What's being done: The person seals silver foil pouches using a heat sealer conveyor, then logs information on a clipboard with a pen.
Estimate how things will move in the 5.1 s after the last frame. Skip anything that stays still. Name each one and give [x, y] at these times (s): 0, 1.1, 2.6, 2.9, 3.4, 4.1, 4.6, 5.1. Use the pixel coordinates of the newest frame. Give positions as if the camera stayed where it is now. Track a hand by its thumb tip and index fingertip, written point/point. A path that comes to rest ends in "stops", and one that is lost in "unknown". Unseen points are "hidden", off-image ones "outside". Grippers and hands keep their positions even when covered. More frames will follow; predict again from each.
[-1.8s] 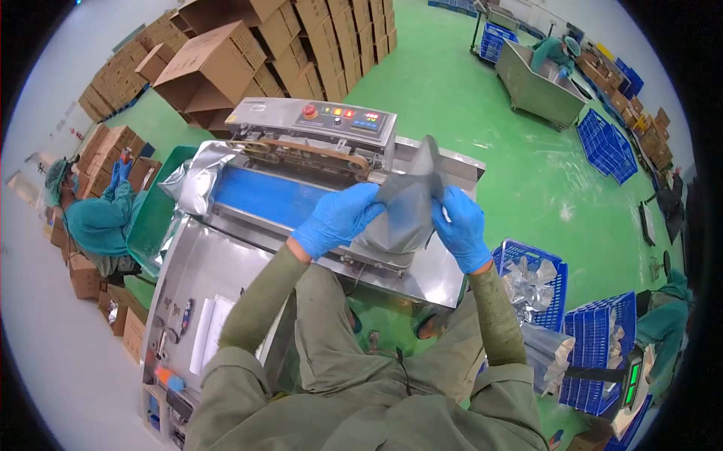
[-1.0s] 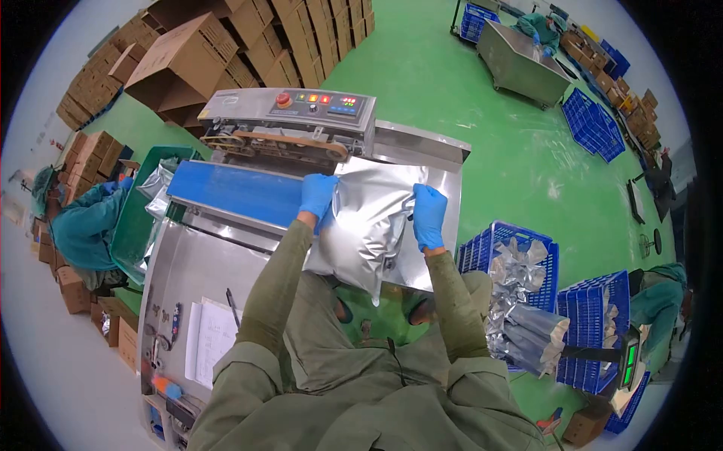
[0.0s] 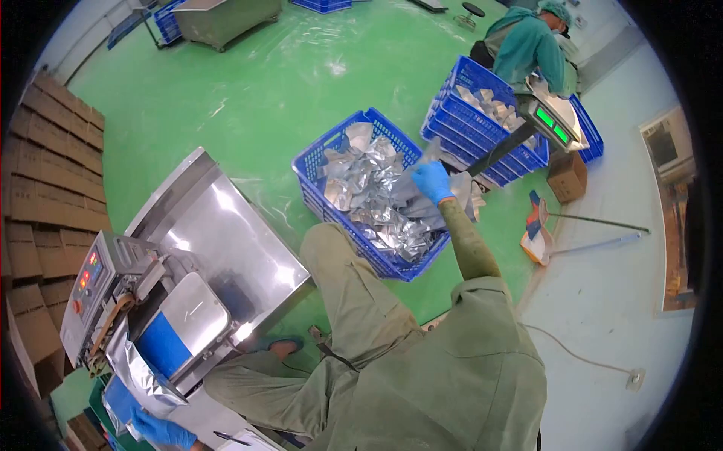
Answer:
silver foil pouch: [418, 183] [194, 274] [140, 374] [140, 374] [140, 374] [140, 374] [140, 374] hidden
silver foil pouch: hidden hidden [437, 205] [416, 205] [113, 366] [137, 392] [177, 340] [159, 348]
left hand: [141, 410]/[135, 405] [139, 360]/[133, 359] [136, 385]/[128, 381] [180, 370]/[165, 362] [184, 329]/[158, 311] [134, 378]/[121, 372] [152, 310]/[157, 317] [124, 337]/[131, 334]
right hand: [417, 174]/[420, 175] [172, 291]/[164, 288] [374, 200]/[379, 197] [423, 195]/[429, 199] [145, 422]/[142, 421] [168, 304]/[152, 304] [171, 266]/[181, 276] [144, 295]/[151, 295]

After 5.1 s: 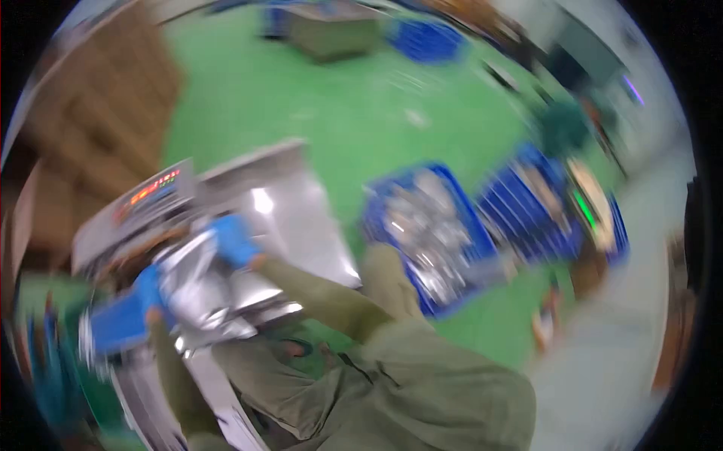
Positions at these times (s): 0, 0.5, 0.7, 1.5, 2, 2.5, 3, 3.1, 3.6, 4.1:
silver foil pouch: [199, 288] [120, 308] [120, 308] [120, 308] [120, 308] [120, 308] hidden hidden hidden hidden
silver foil pouch: [488, 271] [487, 271] [493, 250] [227, 253] [233, 271] [251, 271] [190, 291] [175, 305] [132, 318] [132, 318]
silver foil pouch: hidden hidden hidden hidden hidden hidden hidden hidden [400, 204] [257, 178]
left hand: [156, 264]/[164, 265] [147, 342]/[142, 337] [202, 334]/[195, 318] [223, 295]/[207, 265] [183, 291]/[175, 276] [203, 251]/[207, 258] [154, 271]/[157, 271] [149, 300]/[148, 297] [212, 325]/[206, 318] [270, 248]/[230, 216]
right hand: [206, 234]/[213, 238] [494, 282]/[499, 283] [492, 245]/[495, 250] [239, 247]/[236, 230] [268, 240]/[265, 232] [263, 216]/[263, 227] [245, 214]/[248, 221] [335, 178]/[332, 183] [391, 197]/[394, 202] [226, 261]/[236, 237]

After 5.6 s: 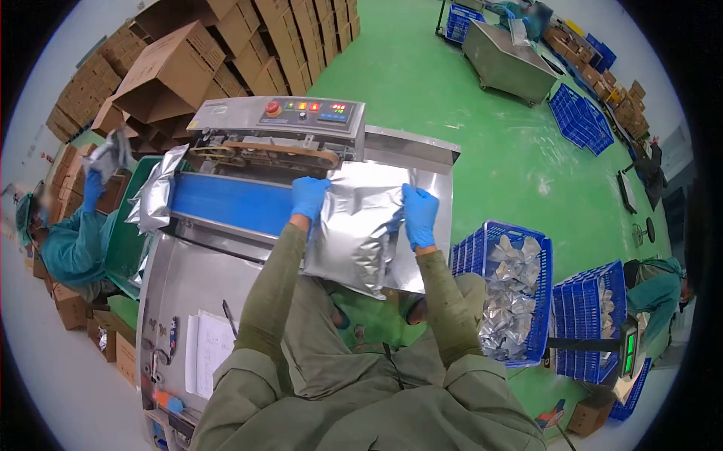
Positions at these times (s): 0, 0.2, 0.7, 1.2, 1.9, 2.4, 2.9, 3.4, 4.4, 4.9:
silver foil pouch: [356, 228] [332, 224] [181, 195] [181, 195] [181, 195] [181, 195] hidden hidden hidden hidden
silver foil pouch: hidden hidden [483, 297] [496, 273] [358, 197] [360, 196] [374, 227] [315, 225] [179, 191] [179, 191]
silver foil pouch: hidden hidden hidden hidden hidden hidden hidden hidden [516, 315] [447, 211]
left hand: [327, 183]/[324, 189] [300, 176]/[299, 180] [219, 232]/[219, 231] [315, 274]/[311, 263] [354, 234]/[354, 209] [314, 197]/[318, 183] [340, 188]/[338, 196] [295, 170]/[292, 175] [242, 264]/[233, 252] [429, 229]/[417, 173]
right hand: [407, 186]/[402, 197] [382, 181]/[380, 192] [495, 294]/[494, 297] [510, 263]/[511, 268] [415, 214]/[420, 184] [428, 199]/[430, 188] [431, 198]/[425, 208] [364, 185]/[368, 187] [502, 318]/[505, 321] [466, 275]/[468, 258]

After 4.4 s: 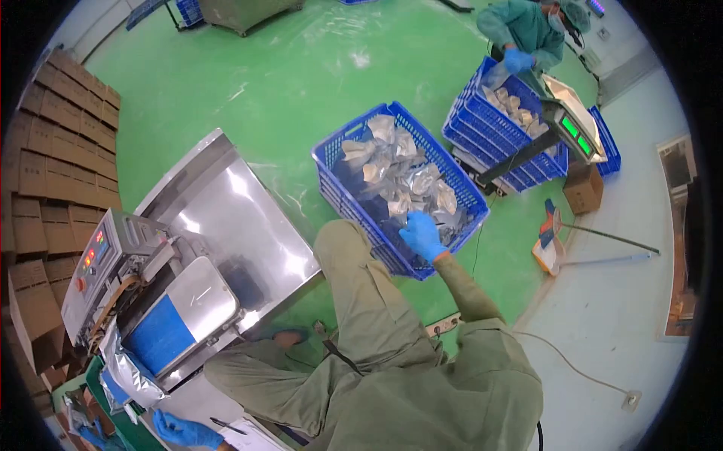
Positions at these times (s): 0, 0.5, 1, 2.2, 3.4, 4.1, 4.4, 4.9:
silver foil pouch: [404, 223] [175, 284] [141, 315] [190, 313] hidden hidden hidden hidden
silver foil pouch: hidden hidden hidden hidden [244, 116] [189, 264] [203, 285] [215, 282]
left hand: [166, 417]/[158, 411] [199, 291]/[145, 262] [138, 373]/[109, 344] [135, 309]/[138, 309] [229, 251]/[174, 229] [140, 349]/[126, 331] [140, 353]/[129, 344] [150, 296]/[157, 302]
right hand: [402, 227]/[409, 224] [193, 384]/[178, 369] [136, 310]/[132, 301] [165, 264]/[171, 262] [137, 267]/[140, 252] [160, 293]/[158, 278] [191, 274]/[174, 268] [181, 245]/[194, 255]

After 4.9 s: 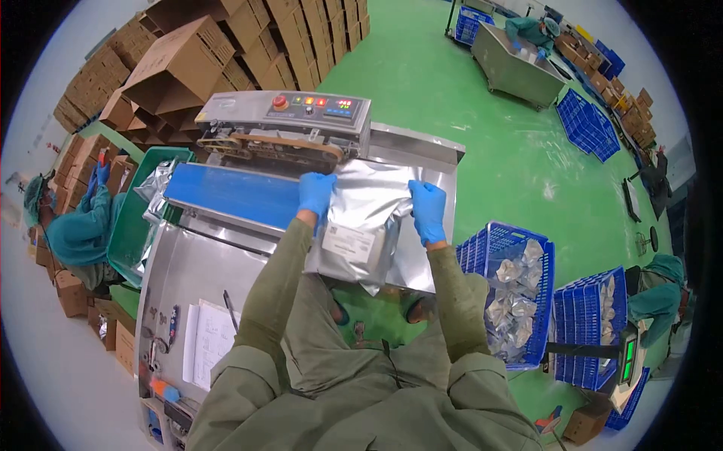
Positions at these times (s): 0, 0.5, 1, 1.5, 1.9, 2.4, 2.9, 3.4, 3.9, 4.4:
silver foil pouch: [361, 223] [271, 210] [193, 192] [193, 192] [193, 192] [193, 192] hidden hidden hidden hidden
silver foil pouch: hidden hidden [500, 260] [553, 195] [381, 190] [392, 200] [392, 200] [342, 222] [229, 212] [174, 188]
left hand: [334, 177]/[332, 186] [265, 168]/[270, 169] [236, 245]/[228, 240] [427, 224]/[418, 177] [372, 228]/[367, 200] [372, 203]/[367, 191] [355, 180]/[353, 187] [320, 170]/[318, 180] [228, 203]/[226, 198] [244, 245]/[236, 240]
right hand: [412, 183]/[412, 198] [406, 171]/[404, 174] [502, 264]/[504, 267] [523, 194]/[526, 196] [439, 193]/[447, 176] [443, 210]/[443, 191] [453, 200]/[444, 207] [391, 178]/[390, 190] [498, 236]/[497, 238] [514, 259]/[514, 265]

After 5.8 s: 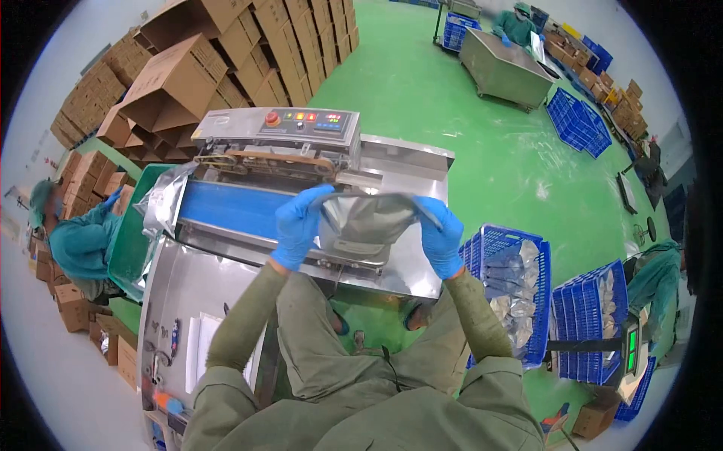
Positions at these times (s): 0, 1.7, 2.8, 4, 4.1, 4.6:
silver foil pouch: [367, 223] [185, 207] [185, 207] [185, 207] [185, 207] [150, 193]
silver foil pouch: hidden [507, 287] [368, 200] [325, 227] [318, 219] [267, 216]
left hand: [323, 204]/[324, 190] [262, 284]/[258, 280] [331, 218]/[332, 195] [294, 180]/[292, 189] [266, 177]/[261, 180] [148, 211]/[145, 201]
right hand: [421, 215]/[426, 202] [509, 275]/[509, 285] [402, 204]/[408, 197] [363, 184]/[365, 192] [357, 184]/[358, 190] [430, 219]/[422, 225]

